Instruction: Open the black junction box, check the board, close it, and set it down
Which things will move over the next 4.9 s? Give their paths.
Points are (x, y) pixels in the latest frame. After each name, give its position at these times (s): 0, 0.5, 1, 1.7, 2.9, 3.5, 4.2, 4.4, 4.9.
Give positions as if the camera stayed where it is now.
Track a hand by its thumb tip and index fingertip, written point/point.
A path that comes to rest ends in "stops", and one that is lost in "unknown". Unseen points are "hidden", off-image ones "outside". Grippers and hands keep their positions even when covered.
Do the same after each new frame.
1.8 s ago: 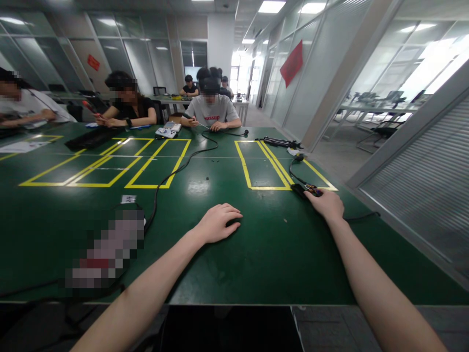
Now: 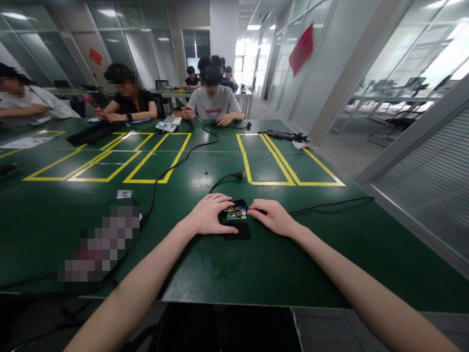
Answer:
left hand: (237, 234)/(236, 207) (232, 215)/(229, 210) (228, 205)/(226, 206) (216, 216)/(215, 214) (220, 212)/(228, 205) (221, 217)/(220, 215) (220, 221)/(218, 217) (220, 218)/(217, 217) (220, 217)/(219, 217)

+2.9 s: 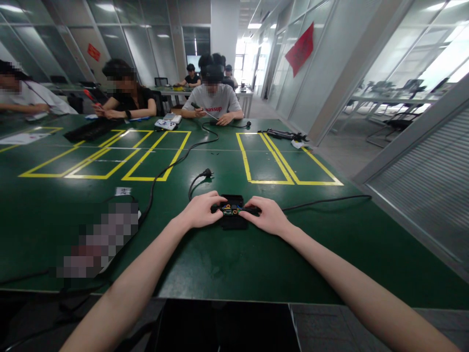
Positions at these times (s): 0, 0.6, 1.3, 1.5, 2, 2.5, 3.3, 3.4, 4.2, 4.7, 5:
left hand: (219, 211)/(227, 203) (220, 215)/(219, 213) (219, 219)/(217, 215) (219, 216)/(216, 215) (219, 215)/(218, 215) (219, 213)/(217, 218) (219, 200)/(221, 200) (219, 200)/(221, 200) (221, 201)/(221, 201) (221, 205)/(222, 206) (223, 206)/(224, 207)
right hand: (239, 213)/(245, 212) (248, 211)/(254, 218) (246, 213)/(248, 216) (246, 212)/(246, 214) (243, 219)/(253, 217) (244, 218)/(250, 216) (247, 204)/(242, 204) (247, 204)/(242, 205) (247, 203)/(246, 202) (247, 211)/(248, 213) (248, 208)/(249, 209)

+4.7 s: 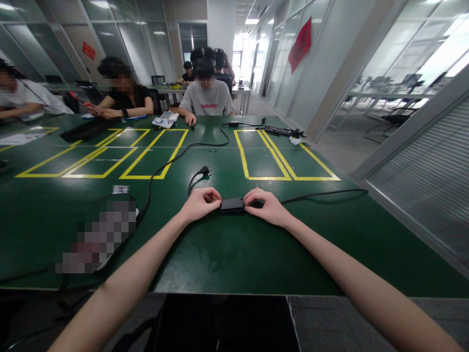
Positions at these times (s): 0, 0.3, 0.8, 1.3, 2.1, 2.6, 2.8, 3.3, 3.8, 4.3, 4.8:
black junction box with power cable: (232, 205) (234, 207) (235, 207) (238, 208) (237, 208) (238, 208) (238, 206) (239, 206) (242, 211) (269, 174) (316, 166)
left hand: (219, 202)/(220, 203) (221, 202)/(222, 204) (227, 204)/(225, 204) (229, 201)/(230, 206) (236, 216)/(238, 203) (237, 215)/(238, 206) (237, 214)/(239, 205) (235, 214)/(235, 205) (238, 216)/(240, 208) (236, 209)/(242, 199) (235, 211)/(238, 207)
right hand: (245, 207)/(246, 209) (246, 204)/(247, 205) (240, 213)/(238, 203) (236, 217)/(232, 204) (240, 216)/(236, 207) (238, 215)/(237, 207) (238, 215)/(237, 206) (242, 213)/(240, 204) (245, 219)/(245, 209) (270, 178)/(278, 180) (313, 167)/(322, 173)

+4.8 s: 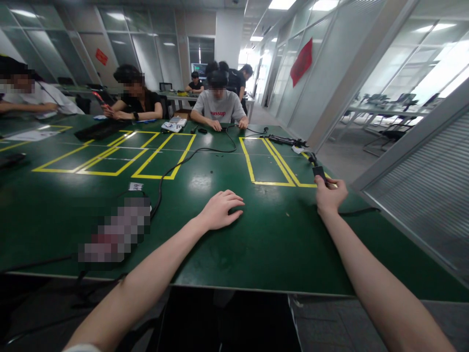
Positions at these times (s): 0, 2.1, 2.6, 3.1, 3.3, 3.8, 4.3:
black junction box with power cable: (319, 174) hidden (314, 188) stops

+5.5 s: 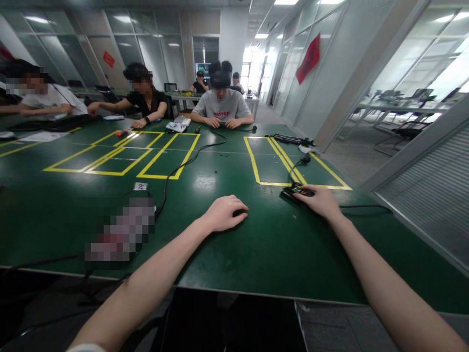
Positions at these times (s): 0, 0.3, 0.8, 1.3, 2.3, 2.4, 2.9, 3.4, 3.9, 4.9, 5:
black junction box with power cable: (295, 194) (249, 222) (246, 217) (242, 215) (241, 220) (240, 219) (240, 219) (242, 218) (242, 215) (241, 209) (241, 209)
left hand: (246, 215)/(248, 213) (252, 233)/(248, 214) (243, 224)/(238, 213) (227, 211)/(226, 211) (224, 225)/(222, 222) (224, 224)/(221, 221) (225, 224)/(224, 221) (227, 222)/(229, 218) (231, 218)/(231, 215) (227, 212)/(227, 213) (226, 204)/(227, 205)
right hand: (287, 195)/(291, 191) (246, 228)/(243, 219) (259, 223)/(256, 212) (253, 215)/(260, 221) (253, 220)/(255, 226) (252, 220)/(253, 227) (254, 220)/(256, 224) (256, 217)/(260, 222) (258, 220)/(263, 223) (253, 218)/(256, 216) (254, 212)/(254, 211)

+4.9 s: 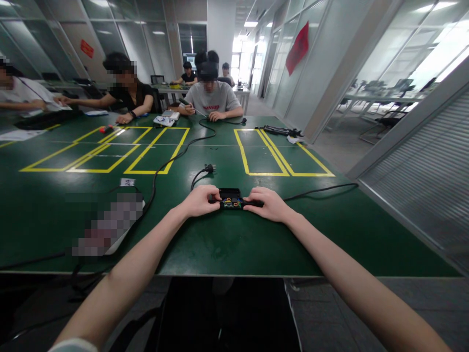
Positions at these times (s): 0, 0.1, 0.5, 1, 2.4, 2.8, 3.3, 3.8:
black junction box with power cable: (231, 200) (231, 200) (233, 200) (233, 200) (235, 204) (237, 204) (236, 204) (241, 201)
left hand: (217, 204)/(218, 204) (216, 196)/(218, 197) (221, 195)/(221, 194) (223, 195)/(219, 193) (227, 199)/(226, 199) (233, 202)/(232, 201) (241, 208)/(228, 207) (237, 212)/(243, 194)
right hand: (243, 208)/(245, 206) (244, 202)/(244, 201) (245, 195)/(242, 197) (244, 195)/(243, 190) (243, 200)/(241, 200) (238, 206)/(236, 201) (240, 207)/(235, 202) (246, 190)/(245, 194)

